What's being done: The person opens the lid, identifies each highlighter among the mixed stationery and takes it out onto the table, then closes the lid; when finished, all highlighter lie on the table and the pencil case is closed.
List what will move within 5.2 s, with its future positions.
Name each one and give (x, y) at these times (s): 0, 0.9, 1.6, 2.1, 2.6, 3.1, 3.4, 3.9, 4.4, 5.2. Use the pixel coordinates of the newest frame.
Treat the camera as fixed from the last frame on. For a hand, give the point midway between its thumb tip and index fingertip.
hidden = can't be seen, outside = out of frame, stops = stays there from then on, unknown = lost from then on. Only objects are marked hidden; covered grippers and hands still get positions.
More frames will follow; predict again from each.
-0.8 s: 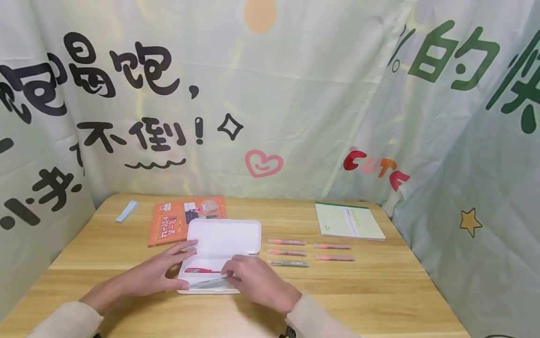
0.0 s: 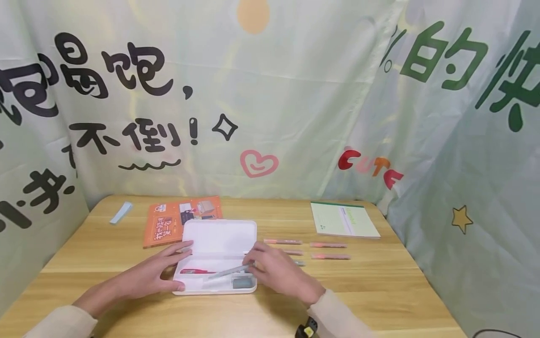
gray highlighter: (228, 272) (334, 261) (332, 268) stops
white plastic pencil case: (217, 257) (217, 257) (217, 257) (217, 257) (217, 257) (217, 257) (217, 257) (217, 257) (216, 258) (213, 269)
right hand: (251, 269) (354, 265) (351, 271) (352, 271) (350, 267) (314, 249) (281, 247) (250, 253) (248, 250) (252, 249)

